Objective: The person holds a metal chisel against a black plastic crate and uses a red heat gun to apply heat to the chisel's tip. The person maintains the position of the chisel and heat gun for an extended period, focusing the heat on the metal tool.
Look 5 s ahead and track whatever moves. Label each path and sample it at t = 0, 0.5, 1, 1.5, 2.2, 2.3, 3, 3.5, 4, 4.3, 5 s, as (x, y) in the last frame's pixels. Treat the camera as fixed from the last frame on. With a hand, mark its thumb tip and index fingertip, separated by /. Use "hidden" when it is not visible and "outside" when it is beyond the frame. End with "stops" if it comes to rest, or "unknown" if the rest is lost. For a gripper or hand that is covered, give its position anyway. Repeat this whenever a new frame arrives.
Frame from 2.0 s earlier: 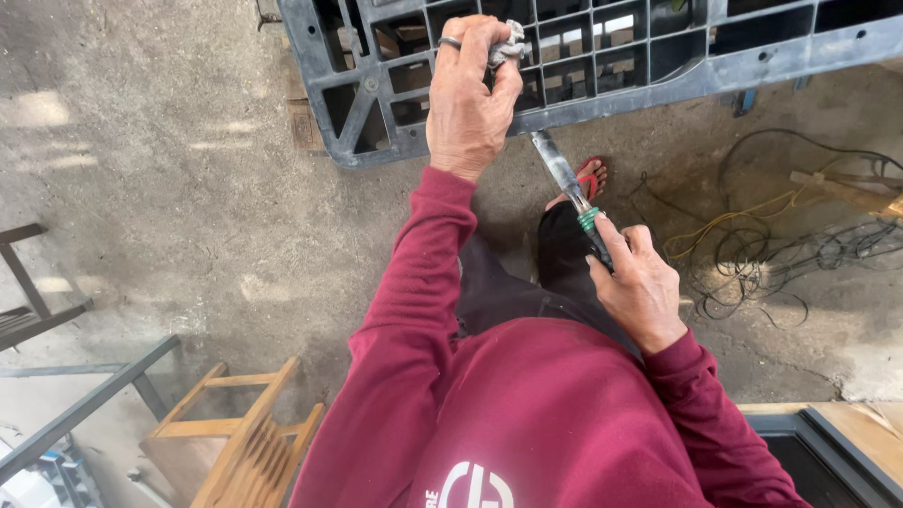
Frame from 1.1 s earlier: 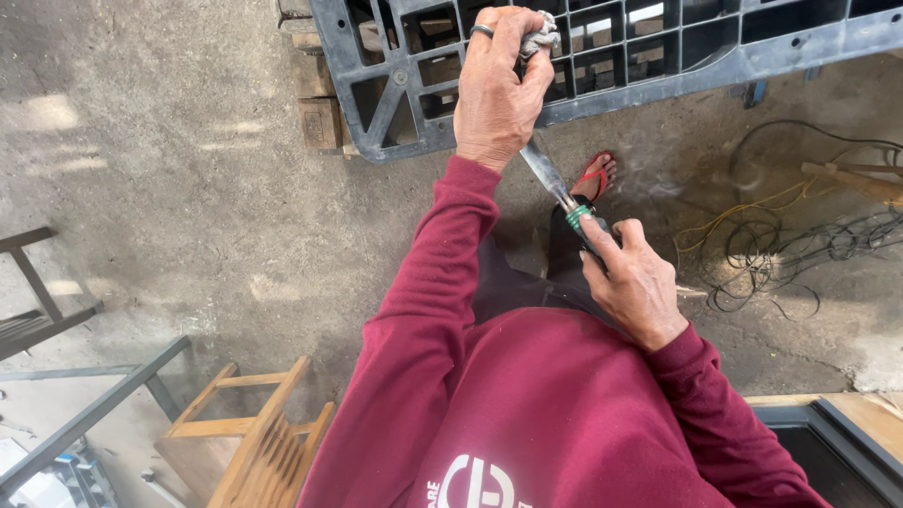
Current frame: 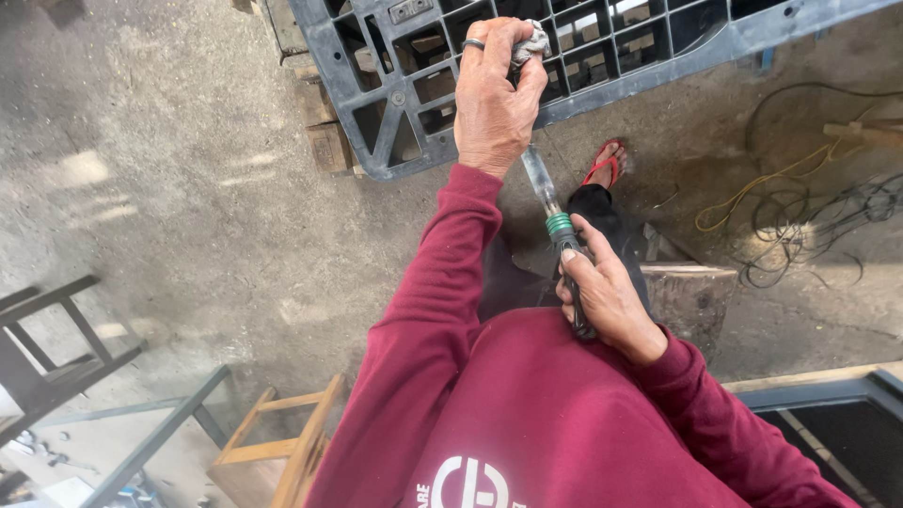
chisel-like metal tool with green and black handle: (553, 209) (540, 213) (541, 188) (528, 212) (523, 174) (522, 173) (514, 159) (525, 148) (536, 142) (524, 146) (520, 136)
crumpled grey rag: (531, 44) (532, 46) (559, 31) (599, 25) outside outside outside outside outside outside outside
left hand: (534, 56)/(526, 31) (536, 59)/(531, 29) (551, 57)/(553, 25) (589, 50)/(602, 13) (616, 13)/outside (617, 11)/outside (626, 14)/outside (630, 8)/outside (627, 5)/outside (629, 4)/outside outside
right hand: (565, 256)/(572, 217) (544, 272)/(555, 228) (543, 261)/(555, 216) (519, 263)/(524, 236) (506, 228)/(521, 201) (505, 227)/(518, 201) (507, 197)/(514, 174) (514, 182)/(528, 160) (524, 176)/(537, 154) (513, 182)/(527, 157) (512, 174)/(525, 150)

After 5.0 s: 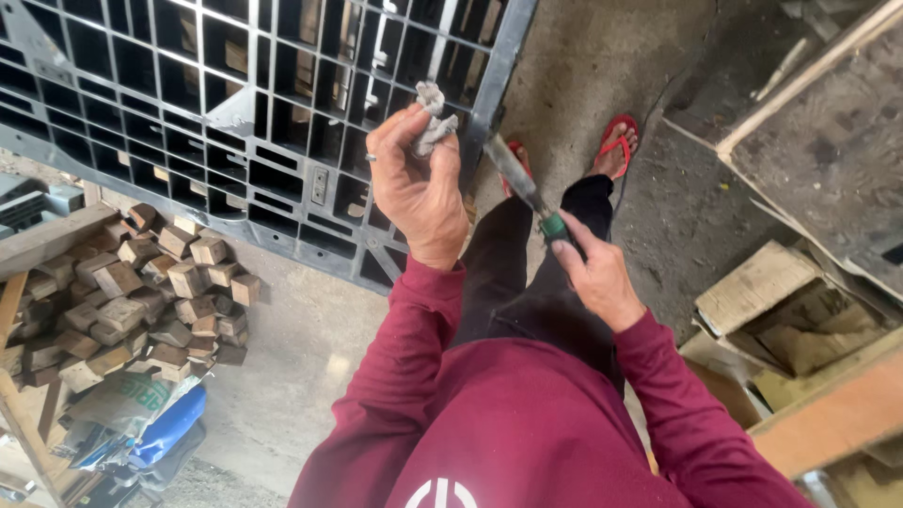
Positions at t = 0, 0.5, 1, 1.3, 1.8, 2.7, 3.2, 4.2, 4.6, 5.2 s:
chisel-like metal tool with green and black handle: (542, 210) (543, 204) (544, 206) (539, 215) (531, 230) (540, 210) (544, 215) stops
right hand: (557, 245)/(559, 213) (555, 240)/(557, 208) (556, 243)/(559, 210) (550, 250)/(553, 219) (544, 258)/(549, 224) (549, 248)/(554, 215) (554, 251)/(556, 221) stops

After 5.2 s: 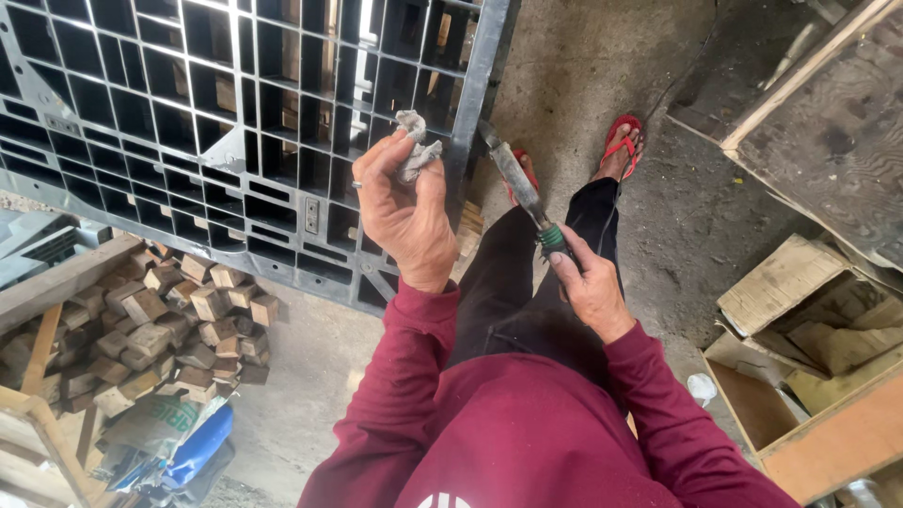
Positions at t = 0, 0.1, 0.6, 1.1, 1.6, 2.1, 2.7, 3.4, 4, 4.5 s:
chisel-like metal tool with green and black handle: (542, 222) (542, 220) (535, 232) (545, 224) (591, 211) (614, 220) (680, 233) (689, 219) (710, 209) (683, 19)
crumpled grey rag: (416, 145) (414, 141) (416, 141) (418, 152) (436, 160) (463, 191) (511, 220) (545, 240) (653, 275) (606, 163)
left hand: (433, 157)/(410, 137) (432, 158)/(408, 138) (433, 156)/(410, 138) (437, 166)/(414, 148) (453, 177)/(431, 160) (476, 213)/(449, 192) (541, 183)/(535, 166) (569, 239)/(562, 227) (636, 269)/(642, 251) (650, 166)/(650, 144)
right hand: (552, 255)/(553, 224) (553, 258)/(555, 226) (549, 268)/(549, 236) (555, 260)/(556, 229) (615, 269)/(613, 223) (675, 274)/(635, 238) (711, 299)/(707, 244) (722, 285)/(716, 227) (730, 298)/(741, 221) (679, 180)/(726, 51)

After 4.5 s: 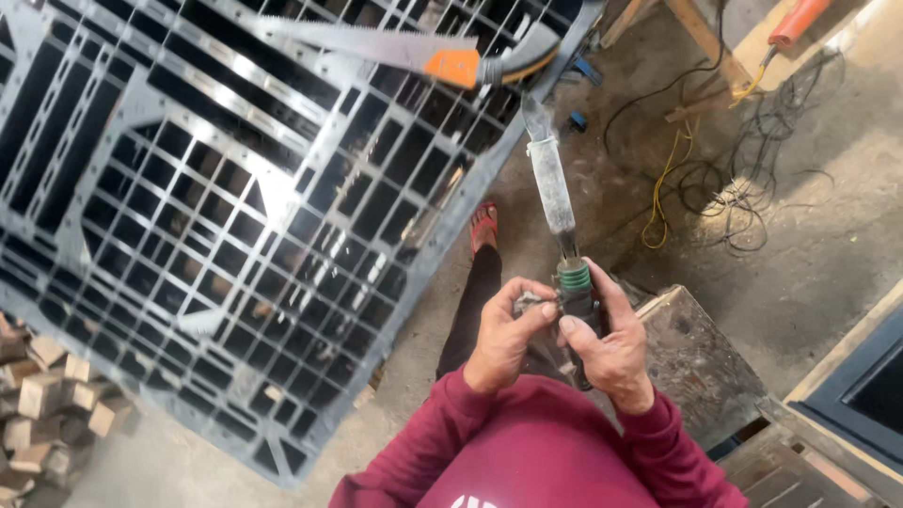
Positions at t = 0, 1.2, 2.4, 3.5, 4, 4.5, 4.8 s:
chisel-like metal tool with green and black handle: (567, 243) outside outside outside outside outside outside
crumpled grey rag: (528, 305) outside hidden hidden hidden hidden hidden
red heat gun: hidden outside outside outside outside (759, 8) (741, 89)
left hand: (552, 310)/(550, 298) outside outside outside outside outside outside
right hand: (566, 320)/(585, 261) outside outside outside outside outside outside

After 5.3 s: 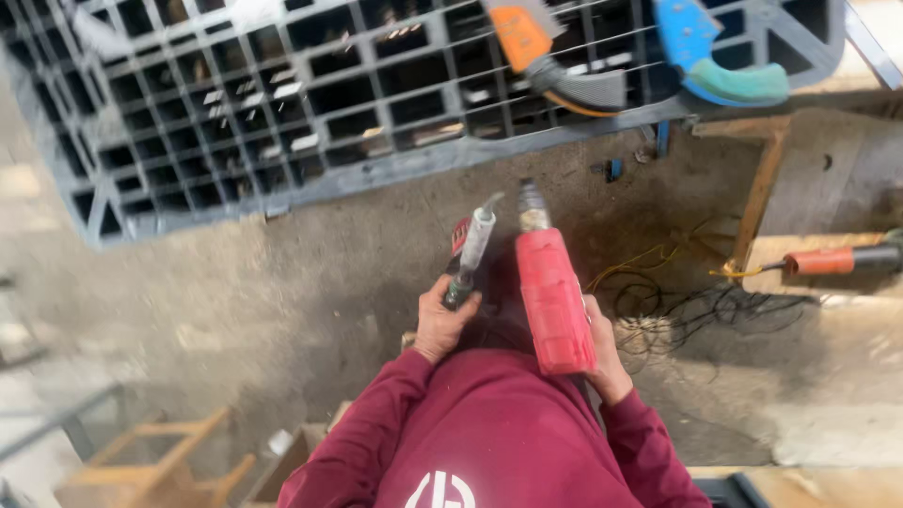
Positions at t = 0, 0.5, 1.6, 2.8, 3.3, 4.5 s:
chisel-like metal tool with green and black handle: (467, 268) (349, 322) (336, 316) (345, 320) (336, 308) (328, 307)
red heat gun: (550, 291) (409, 361) (218, 372) (219, 371) (240, 351) (204, 356)
left hand: (480, 297)/(468, 293) (380, 334)/(374, 334) (351, 349)/(347, 345) (362, 343)/(364, 338) (355, 337)/(346, 322) (347, 330)/(340, 326)
right hand: (556, 324)/(567, 302) (508, 339)/(508, 305) (393, 314)/(393, 297) (371, 296)/(380, 292) (388, 290)/(389, 280) (362, 294)/(375, 288)

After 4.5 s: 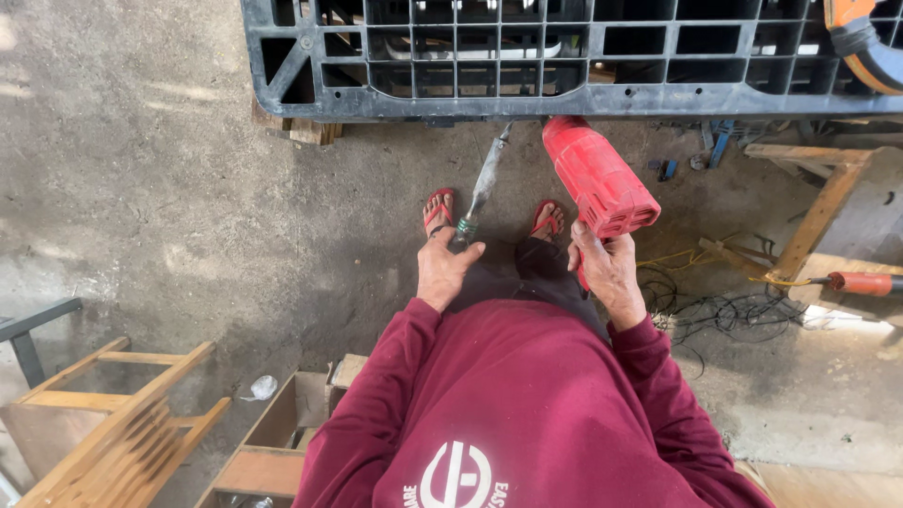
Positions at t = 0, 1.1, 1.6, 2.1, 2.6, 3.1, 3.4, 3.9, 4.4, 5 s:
red heat gun: (595, 176) (579, 178) (578, 178) (586, 184) (583, 178) (584, 178) (577, 186) (565, 189) (562, 189) (558, 190)
left hand: (482, 244)/(460, 236) (488, 247)/(459, 226) (488, 252)/(467, 234) (495, 260)/(469, 238) (485, 252)/(466, 230) (486, 252)/(464, 229) (487, 251)/(460, 223) (487, 247)/(462, 221) (485, 247)/(456, 218) (482, 246)/(454, 218)
right hand: (579, 225)/(577, 228) (562, 231)/(556, 221) (565, 228)/(562, 227) (568, 226)/(563, 228) (563, 227)/(560, 225) (563, 228)/(558, 214) (559, 234)/(558, 229) (553, 243)/(553, 245) stops

